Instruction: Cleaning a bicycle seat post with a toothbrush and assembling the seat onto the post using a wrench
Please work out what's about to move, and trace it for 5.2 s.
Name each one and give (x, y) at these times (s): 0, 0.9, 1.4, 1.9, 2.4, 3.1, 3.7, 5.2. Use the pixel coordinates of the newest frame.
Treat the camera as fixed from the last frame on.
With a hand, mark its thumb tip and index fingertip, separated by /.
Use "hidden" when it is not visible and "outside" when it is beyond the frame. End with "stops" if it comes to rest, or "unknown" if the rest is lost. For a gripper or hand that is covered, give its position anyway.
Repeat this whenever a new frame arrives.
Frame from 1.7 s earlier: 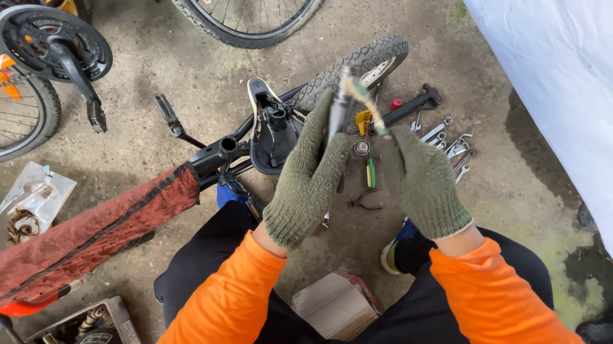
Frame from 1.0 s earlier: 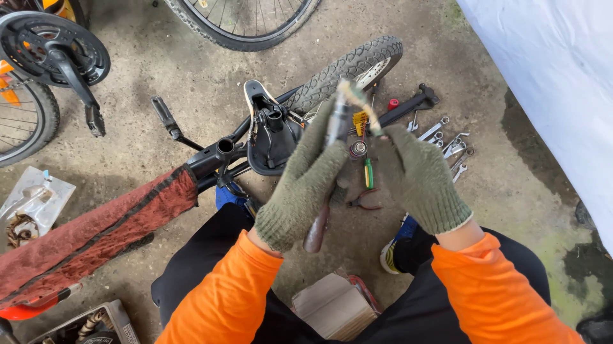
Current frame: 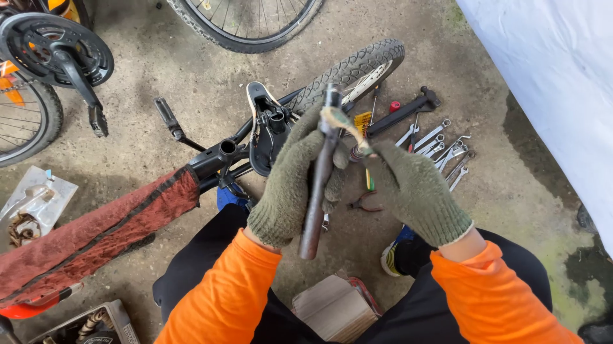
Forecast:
metal seat post: (321, 174) (328, 177) (317, 172) (317, 147) (325, 148) (303, 179) (288, 164) (285, 164)
white and green toothbrush: (365, 148) (374, 141) (360, 153) (384, 123) (410, 147) (389, 195) (389, 182) (384, 182)
left hand: (317, 136)/(331, 98) (325, 140)/(336, 109) (311, 131)/(334, 115) (331, 142)/(326, 103) (329, 160)/(331, 121) (335, 186)/(351, 176) (319, 166)/(338, 151) (320, 164)/(336, 150)
right hand: (371, 165)/(371, 156) (376, 153)/(377, 149) (365, 168)/(363, 166) (389, 144)/(386, 148) (418, 165)/(408, 163) (401, 204)/(404, 210) (405, 194)/(404, 197) (401, 195)/(402, 204)

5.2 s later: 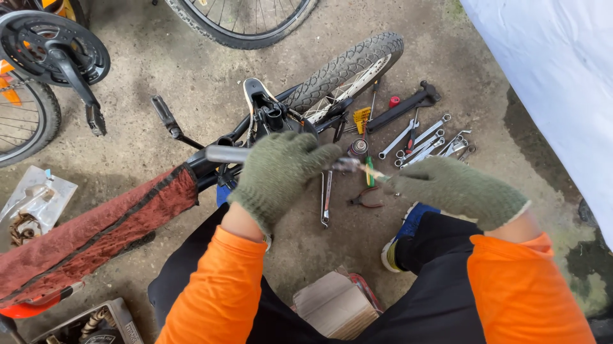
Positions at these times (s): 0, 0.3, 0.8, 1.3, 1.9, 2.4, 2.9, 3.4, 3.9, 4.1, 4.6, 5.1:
metal seat post: (283, 160) (275, 154) (278, 153) (304, 161) (296, 160) (298, 158) (288, 155) (298, 161) (292, 155) stops
white and green toothbrush: (383, 178) (391, 173) (392, 160) (415, 138) (425, 138) (430, 145) (433, 136) (421, 149) (435, 141) (420, 148) (437, 143) (427, 147)
left hand: (318, 160)/(335, 146) (306, 159)/(326, 140) (311, 157)/(323, 134) (325, 170)/(338, 139) (322, 165)/(333, 132) (321, 164)/(335, 132) (318, 157)/(328, 128) (326, 161)/(345, 139) (323, 158)/(335, 131) (324, 159)/(343, 138) (323, 158)/(335, 134) (319, 156)/(335, 139)
right hand: (401, 190)/(402, 199) (405, 185)/(401, 195) (419, 182)/(415, 147) (449, 120)/(436, 123) (477, 121)/(470, 119) (467, 139)/(469, 131) (491, 118)/(484, 115) (448, 134)/(450, 128) (480, 119)/(477, 119) (456, 130)/(449, 124) (487, 120)/(478, 125) (472, 123)/(466, 116)

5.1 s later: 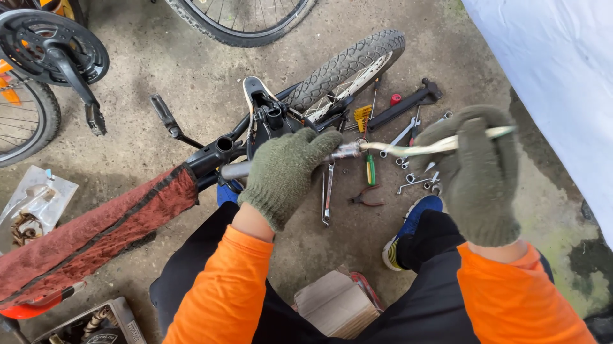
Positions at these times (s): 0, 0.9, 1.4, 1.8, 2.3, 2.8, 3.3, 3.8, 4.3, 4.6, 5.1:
metal seat post: (291, 161) (334, 181) (353, 194) (358, 194) (355, 189) (357, 189) (348, 179) (342, 173) (345, 169) (353, 171) (353, 164)
white and green toothbrush: (426, 149) (439, 156) (451, 159) (419, 169) (408, 170) (395, 177) (402, 167) (402, 162) (410, 157) (423, 153) (430, 147)
left hand: (318, 158)/(333, 140) (359, 197)/(368, 171) (365, 211)/(379, 182) (385, 207)/(385, 196) (382, 201)/(371, 192) (381, 198)/(368, 194) (372, 188)/(365, 170) (369, 180)/(357, 162) (366, 178)/(346, 171) (359, 187)/(368, 165) (366, 181)/(370, 143)
right hand: (472, 125)/(465, 117) (477, 115)/(471, 114) (482, 118)/(472, 114) (438, 129)/(425, 123) (429, 124)/(418, 125) (402, 139)/(396, 133) (428, 123)/(415, 123) (436, 125)/(419, 120) (447, 117)/(432, 120) (464, 114)/(455, 110) (481, 107)/(467, 102)

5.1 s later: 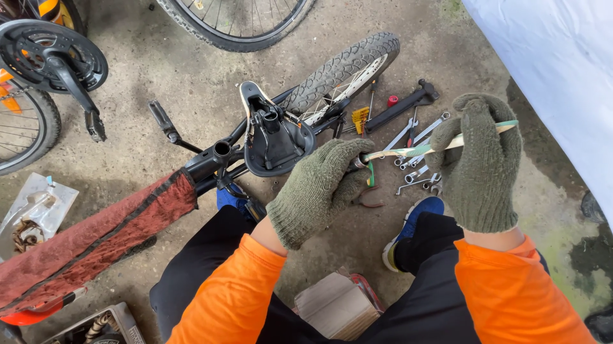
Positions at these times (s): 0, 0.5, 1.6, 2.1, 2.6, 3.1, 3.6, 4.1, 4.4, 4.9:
metal seat post: (352, 165) (352, 167) (354, 173) (344, 167) (299, 170) (342, 164) (376, 205) (334, 259) (339, 272) hidden
white and green toothbrush: (428, 148) (436, 149) (417, 156) (424, 147) (415, 141) (451, 146) (434, 211) (388, 297) (382, 308) (413, 289)
left hand: (365, 183)/(369, 145) (361, 186)/(369, 149) (361, 192)/(375, 154) (362, 185)/(366, 148) (347, 167)/(359, 130) (397, 160)/(407, 135) (381, 213)/(389, 191) (343, 271)/(345, 245) (341, 288)/(350, 260) (354, 241)/(366, 209)
right hand: (478, 108)/(464, 104) (490, 104)/(478, 101) (441, 119)/(432, 115) (463, 106)/(454, 99) (430, 141)/(435, 113) (470, 126)/(472, 113) (442, 204)/(436, 172) (387, 302)/(378, 278) (367, 303)/(356, 273) (412, 265)/(392, 253)

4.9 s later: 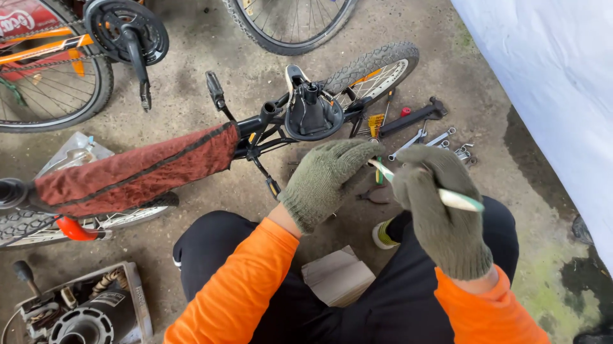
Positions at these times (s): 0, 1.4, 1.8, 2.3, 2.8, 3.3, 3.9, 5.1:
metal seat post: hidden (308, 121) (301, 122) (302, 124) (294, 116) (262, 86) (265, 148) (253, 132)
white and green toothbrush: (414, 186) (398, 152) (399, 156) (393, 159) (398, 155) (408, 139) (326, 163) (354, 163)
left hand: (367, 177)/(380, 149) (341, 138)/(349, 108) (340, 142)/(353, 110) (340, 143)/(353, 112) (336, 141)/(347, 109) (288, 86)/(268, 57) (221, 74)/(229, 65) (208, 71)/(220, 69)
right hand: (414, 170)/(401, 157) (412, 136)/(394, 139) (410, 142)/(395, 138) (394, 145)/(379, 144) (415, 136)/(397, 140) (433, 126)/(421, 121) (334, 182)/(327, 172) (371, 173)/(363, 172)

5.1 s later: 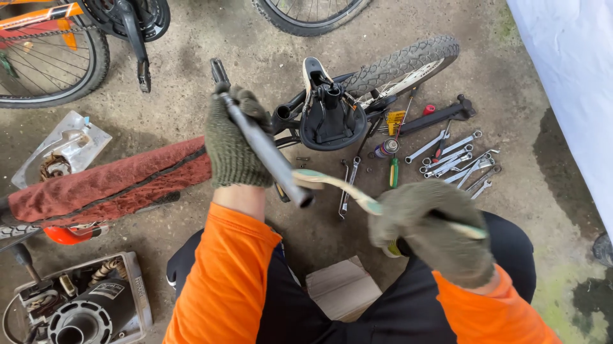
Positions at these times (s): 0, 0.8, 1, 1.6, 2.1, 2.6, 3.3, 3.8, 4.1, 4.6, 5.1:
metal seat post: (262, 145) (271, 141) (264, 140) (294, 149) (240, 119) (225, 114) (232, 117) (231, 111) (196, 117) (274, 133) (295, 130)
white and green toothbrush: (383, 210) (370, 204) (382, 205) (382, 204) (354, 193) (353, 189) (355, 190) (359, 190) (378, 189) (364, 210) (365, 205)
left hand: (210, 74)/(225, 66) (205, 78)/(221, 75) (199, 81)/(216, 79) (220, 88)/(235, 88) (208, 109)/(226, 103) (208, 114)/(228, 101) (206, 103)/(238, 108) (205, 91)/(242, 110) (160, 106)/(190, 105) (235, 112)/(262, 112) (265, 99)/(289, 101)
right hand: (404, 227)/(394, 223) (369, 220)/(360, 204) (382, 205)/(375, 195) (354, 193)/(345, 187) (373, 196)/(359, 192) (374, 174)/(360, 165) (381, 171)/(366, 166) (385, 177)/(368, 162) (418, 178)/(394, 158) (354, 223)/(347, 215) (343, 214)/(335, 198)

